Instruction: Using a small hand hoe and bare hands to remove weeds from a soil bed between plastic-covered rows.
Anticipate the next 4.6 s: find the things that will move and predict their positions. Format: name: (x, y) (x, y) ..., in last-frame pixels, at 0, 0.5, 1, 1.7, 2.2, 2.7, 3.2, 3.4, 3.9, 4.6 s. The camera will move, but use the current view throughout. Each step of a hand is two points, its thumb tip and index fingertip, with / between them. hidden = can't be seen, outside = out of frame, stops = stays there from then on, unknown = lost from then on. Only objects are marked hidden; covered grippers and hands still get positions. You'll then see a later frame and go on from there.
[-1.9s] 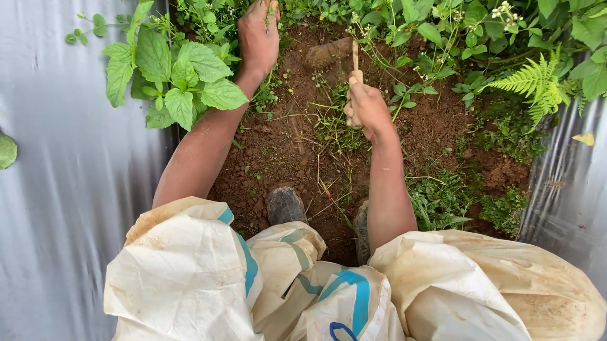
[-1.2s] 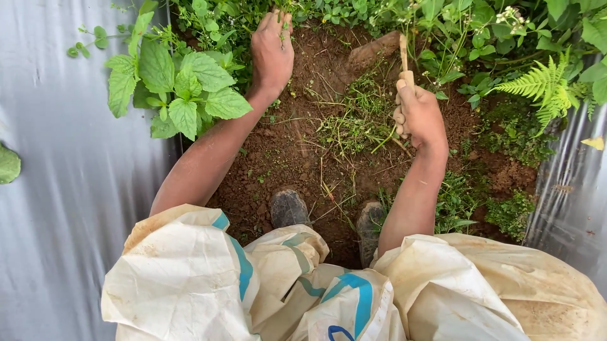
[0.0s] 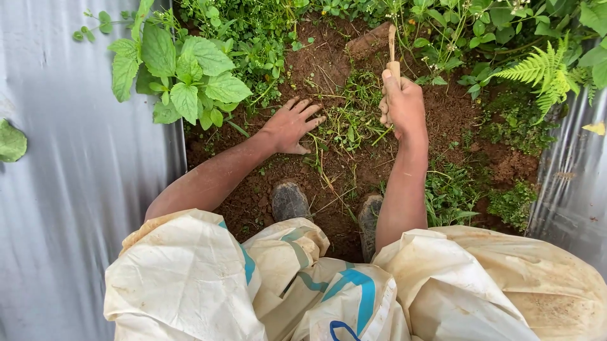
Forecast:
small hand hoe with wooden handle: (392, 49) (383, 49) (315, 75) (301, 27) (347, 70) (342, 70) (332, 65) (339, 67) (319, 54) (286, 44)
flat muddy stick: hidden hidden hidden (329, 67) (496, 59) (451, 117) (455, 118) (457, 110) outside (327, 71)
left hand: (308, 154)/(324, 118) (310, 61)/(307, 54) (321, 63)/(326, 72) outside/(312, 2) (357, 74)/(355, 58) (341, 81)/(346, 70) (339, 75)/(341, 64) (341, 76)/(345, 65) (333, 63)/(322, 57) (297, 17)/(295, 37)
right hand: (387, 71)/(382, 91) (376, 74)/(373, 89) (322, 97)/(315, 92) (344, 87)/(341, 85) (471, 76)/(469, 57) (469, 65)/(465, 52) (450, 68)/(444, 61) (449, 67)/(441, 62) (412, 60)/(399, 58) (329, 91)/(329, 95)

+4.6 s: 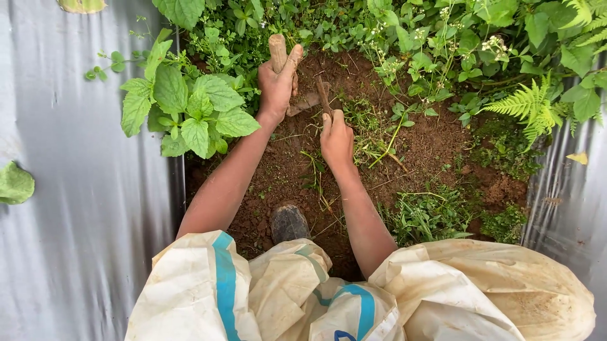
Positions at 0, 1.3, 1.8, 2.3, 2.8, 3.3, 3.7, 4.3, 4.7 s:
small hand hoe with wooden handle: (286, 76) (290, 62) (295, 60) (293, 62) (294, 62) (292, 67) (296, 72) (285, 74) (294, 77)
flat muddy stick: (324, 99) (344, 77) (328, 83) (334, 83) (301, 111) (345, 84) (382, 94) (328, 92) (321, 89)
left hand: (298, 53)/(296, 69) (297, 28)/(291, 62) (317, 45)/(310, 72) (307, 38)/(298, 67) (307, 43)/(304, 64) (300, 41)/(295, 64) (305, 51)/(301, 69) (287, 57)/(280, 56) (304, 64)/(296, 66)
right hand: (327, 118)/(327, 122) (343, 101)/(340, 110) (325, 107)/(322, 116) (333, 104)/(332, 112) (302, 122)/(300, 131) (343, 105)/(339, 111) (373, 104)/(366, 112) (325, 112)/(322, 125) (319, 113)/(321, 128)

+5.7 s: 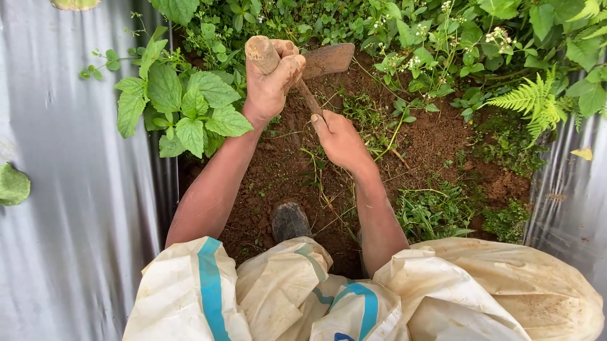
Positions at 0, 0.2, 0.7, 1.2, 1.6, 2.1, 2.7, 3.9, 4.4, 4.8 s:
small hand hoe with wooden handle: (289, 62) (306, 82) (293, 68) (329, 91) (356, 131) (299, 69) (289, 63) (292, 71) (293, 81) (281, 69)
flat muddy stick: (309, 99) (314, 104) (380, 65) (411, 79) (420, 78) (398, 58) (360, 62) (373, 65) (361, 81) (368, 79)
left hand: (298, 58)/(286, 70) (306, 68)/(300, 67) (296, 60)/(292, 59) (277, 85)/(341, 76) (350, 100)/(370, 134) (288, 65)/(300, 91) (276, 64)/(292, 77) (274, 68)/(292, 97) (276, 70)/(289, 101) (262, 68)/(282, 96)
right hand: (313, 117)/(324, 133) (311, 113)/(317, 130) (362, 88)/(356, 102) (383, 87)/(382, 99) (391, 84)/(391, 87) (405, 82)/(386, 87) (367, 88)/(351, 98) (378, 88)/(363, 102) (370, 94)/(362, 110) (382, 95)/(368, 110)

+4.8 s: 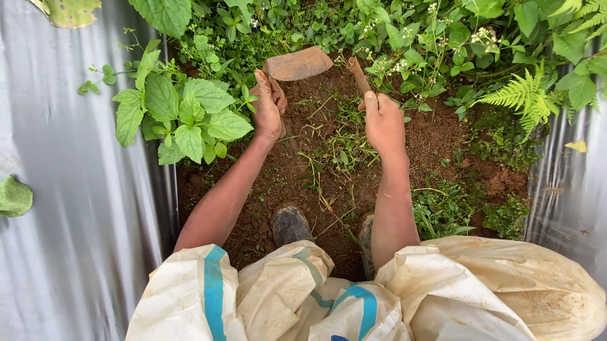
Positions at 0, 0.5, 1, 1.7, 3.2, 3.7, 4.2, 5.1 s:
small hand hoe with wooden handle: (275, 74) (286, 70) (331, 83) (368, 92) (319, 26) (325, 35) (325, 23) (324, 38)
flat muddy stick: (360, 80) (371, 107) (388, 119) stops
left hand: (256, 74)/(277, 100) (274, 76)/(291, 97) (328, 86)/(335, 97) (274, 63)/(270, 36) (266, 80)/(260, 51) (266, 73)/(262, 52) (270, 77)/(265, 58) (275, 67)/(262, 55)
right hand: (375, 95)/(362, 110) (376, 123)/(383, 116) (323, 122)/(317, 121) (358, 106)/(356, 114) (316, 40)/(306, 60) (331, 42)/(324, 62) (328, 35)/(326, 59) (337, 42)/(329, 65)

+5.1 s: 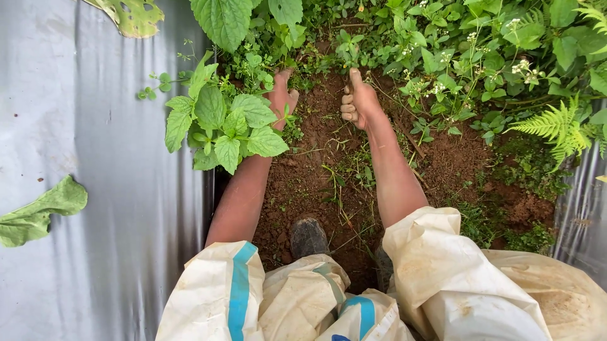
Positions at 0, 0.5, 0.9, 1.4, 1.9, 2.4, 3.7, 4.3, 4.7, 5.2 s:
small hand hoe with wooden handle: (353, 61) (354, 59) (344, 67) (342, 71) (342, 58) (337, 63) (389, 61) (381, 95) (383, 95) (414, 62)
left hand: (297, 82)/(285, 69) (297, 86)/(284, 69) (299, 88)/(290, 69) (295, 88)/(291, 69) (293, 84)/(285, 74) (289, 90)/(280, 89) (339, 99)/(335, 51) (315, 122)/(326, 107) (326, 145)/(341, 139) (357, 176)/(366, 156)
right hand: (365, 65)/(355, 86) (360, 69)/(351, 92) (352, 82)/(345, 103) (348, 86)/(338, 106) (348, 67)/(344, 92) (345, 77)/(342, 101) (384, 77)/(365, 91) (375, 110)/(361, 126) (382, 101)/(371, 121) (407, 82)/(389, 101)

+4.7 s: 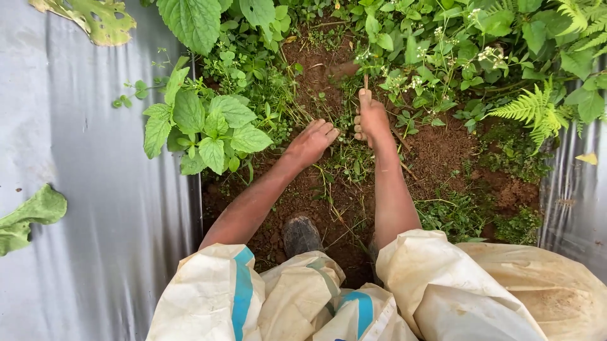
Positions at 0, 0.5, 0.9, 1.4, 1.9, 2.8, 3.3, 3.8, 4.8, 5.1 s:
small hand hoe with wooden handle: (366, 81) (392, 45) (368, 94) (423, 54) (384, 99) (387, 105) (391, 82) (389, 83) (391, 65) (376, 75)
left hand: (315, 136)/(329, 129) (347, 163)/(354, 144) (342, 157)/(349, 119) (339, 162)/(340, 128) (339, 157)/(359, 121) (338, 157)/(359, 131) (337, 158)/(354, 134) (338, 158)/(352, 134) (341, 157)/(350, 113) (340, 159)/(347, 116)
right hand: (366, 88)/(357, 109) (387, 65)/(372, 86) (370, 111)/(364, 127) (404, 81)/(384, 95) (383, 118)/(380, 132) (393, 127)/(392, 142) (383, 106)/(381, 120) (381, 102)/(378, 114) (383, 99)/(375, 112) (369, 92)/(362, 97)

